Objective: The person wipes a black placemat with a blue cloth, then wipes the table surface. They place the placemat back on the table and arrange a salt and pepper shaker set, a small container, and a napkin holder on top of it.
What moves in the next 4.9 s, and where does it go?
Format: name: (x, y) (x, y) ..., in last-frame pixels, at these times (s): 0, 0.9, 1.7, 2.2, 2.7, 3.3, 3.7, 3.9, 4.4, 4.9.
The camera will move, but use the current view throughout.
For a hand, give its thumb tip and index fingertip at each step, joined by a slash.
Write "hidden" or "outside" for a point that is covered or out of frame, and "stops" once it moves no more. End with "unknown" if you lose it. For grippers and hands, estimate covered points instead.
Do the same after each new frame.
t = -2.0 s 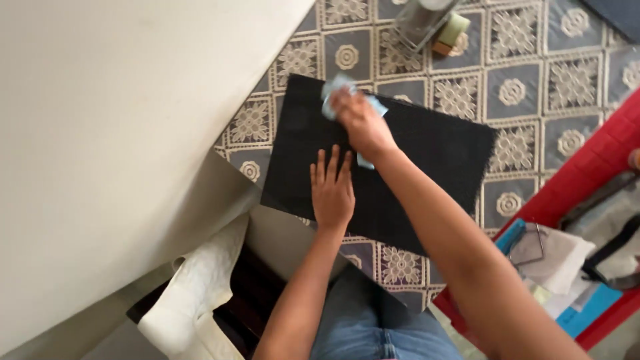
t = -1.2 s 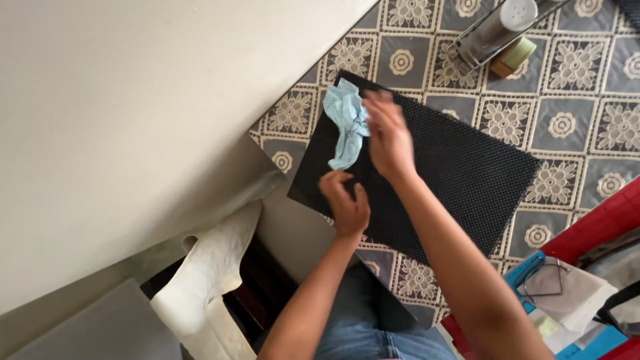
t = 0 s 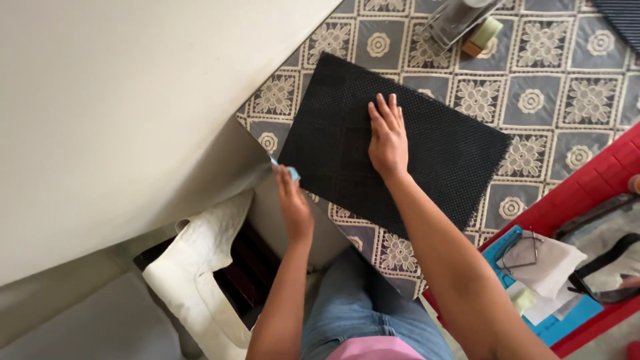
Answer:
black mesh placemat: (392, 150) (400, 154) (430, 182) (436, 291) outside outside outside outside outside outside
light blue cloth: (289, 172) (268, 129) (268, 129) (268, 129) (268, 129) (268, 129) (268, 129) (268, 129) (268, 129) hidden
left hand: (297, 184)/(283, 167) (322, 117)/(301, 89) (343, 155)/(332, 145) (337, 354)/(328, 336) outside outside outside outside outside outside
right hand: (373, 122)/(370, 104) (443, 218)/(513, 210) (503, 217)/(517, 215) (541, 290)/(554, 286) outside outside outside outside outside outside

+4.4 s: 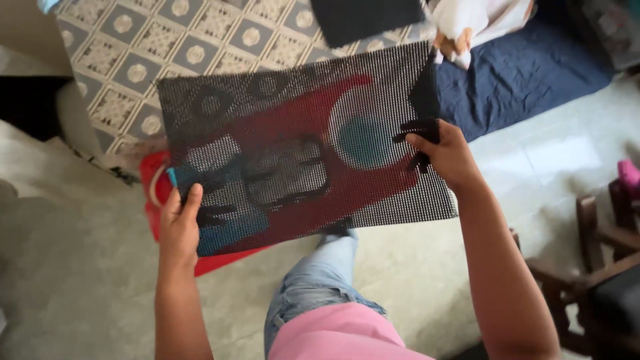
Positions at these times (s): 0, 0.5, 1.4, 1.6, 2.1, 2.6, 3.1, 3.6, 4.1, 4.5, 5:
black mesh placemat: (312, 148) (372, 68) outside outside outside outside outside outside outside outside outside
black mesh placemat: (368, 18) (368, 18) (368, 18) (368, 18) (368, 18) outside outside outside outside outside outside
left hand: (200, 185)/(197, 175) (284, 111)/(283, 108) (455, 49)/(441, 49) (449, 27)/(437, 38) (400, 4)/(397, 11) outside/(371, 27) outside/(365, 33) outside/(360, 4) outside outside outside
right hand: (407, 139)/(416, 136) (446, 44)/(455, 41) outside outside outside outside outside outside outside outside outside

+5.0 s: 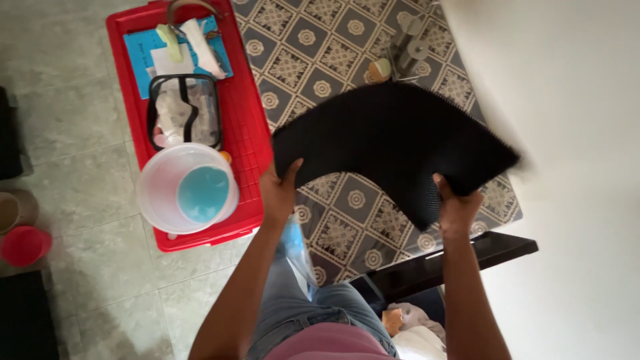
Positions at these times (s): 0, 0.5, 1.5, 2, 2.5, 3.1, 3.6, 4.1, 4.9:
black mesh placemat: (390, 135) (265, 142) (22, 231) outside (39, 65) (118, 57) (144, 55) (153, 60) (168, 48)
left hand: (300, 154)/(291, 154) (106, 139)/(93, 96) outside outside outside outside outside (135, 3)/outside outside
right hand: (431, 175)/(443, 177) (334, 191)/(352, 184) (64, 246)/(85, 247) outside (55, 96)/(70, 104) (118, 80)/(132, 90) (130, 63)/(145, 78) (142, 77)/(169, 95) (188, 43)/(209, 48)

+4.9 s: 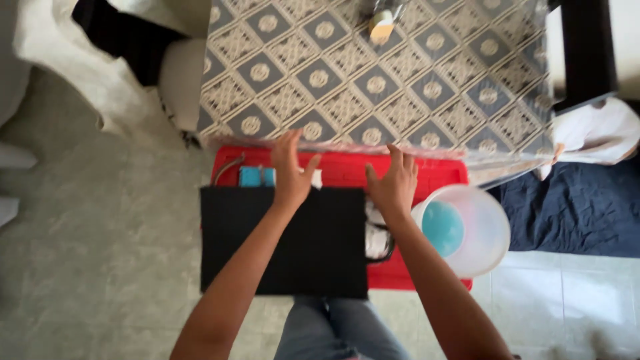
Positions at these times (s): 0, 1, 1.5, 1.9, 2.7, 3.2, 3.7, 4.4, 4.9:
salt and pepper shakers in wire rack: (385, 8) outside outside (402, 46) (402, 165) (394, 172) (389, 175) stops
small green container: (381, 26) (387, 26) (392, 45) (387, 130) (358, 177) (358, 172) (353, 171) stops
left hand: (320, 155)/(300, 131) (396, 31)/(389, 6) (394, 42)/(391, 25) (394, 123)/(397, 102) (358, 171)/(362, 163) (359, 171)/(363, 156) (361, 188)/(366, 165) (164, 266)/(168, 251) outside
right hand: (368, 168)/(389, 146) outside outside outside (432, 143)/(434, 131) (418, 161)/(419, 151) (410, 167)/(413, 155) (178, 257)/(177, 243) outside

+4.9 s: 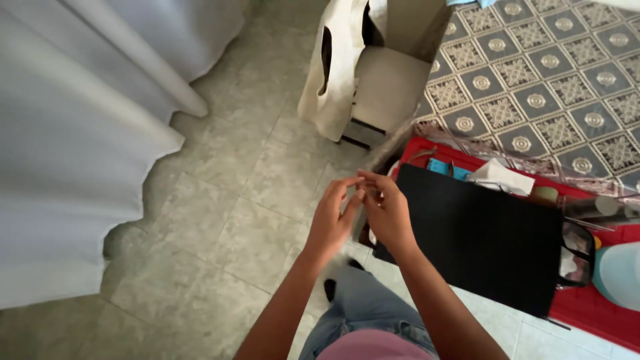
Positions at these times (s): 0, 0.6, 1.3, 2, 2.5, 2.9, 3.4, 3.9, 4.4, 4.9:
light blue cloth: (472, 3) (472, 3) (472, 3) outside (428, 23) (380, 73) (340, 150) (384, 230) (556, 306) outside
left hand: (363, 193)/(363, 180) (368, 81)/(372, 73) outside outside outside (354, 21)/(367, 15) (314, 123)/(315, 106) (339, 175)/(346, 178) (593, 300)/(586, 286) outside
right hand: (364, 192)/(360, 174) (370, 86)/(368, 72) outside outside outside (400, 31)/(404, 30) (382, 132)/(383, 135) (449, 246)/(450, 249) outside outside

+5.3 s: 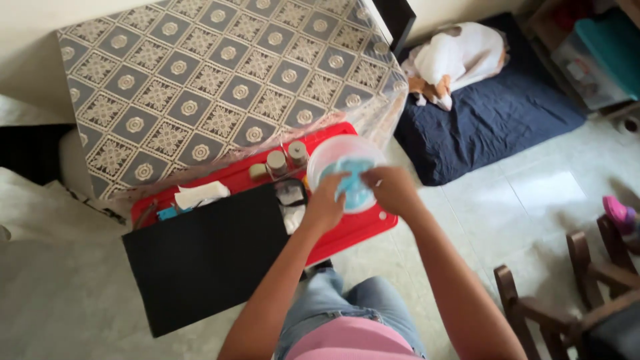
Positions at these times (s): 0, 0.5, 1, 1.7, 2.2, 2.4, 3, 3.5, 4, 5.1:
light blue cloth: (353, 182) (346, 174) (350, 172) (375, 143) (365, 157) (358, 157) (353, 161) (353, 161) (355, 164) hidden
left hand: (343, 192)/(348, 171) (356, 201)/(338, 181) (357, 193)/(347, 191) (371, 157)/(344, 158) (337, 169)/(346, 170) (339, 165)/(346, 163) (328, 174)/(337, 172) (334, 181)/(351, 171) (340, 175)/(350, 169) (343, 165)/(349, 178)
right hand: (368, 180)/(364, 174) (361, 186)/(360, 186) (353, 180)/(355, 181) (384, 128)/(388, 129) (356, 151)/(349, 160) (359, 155)/(352, 163) (358, 157)/(350, 163) (351, 153)/(343, 159) (343, 153)/(335, 159) (335, 155)/(325, 160)

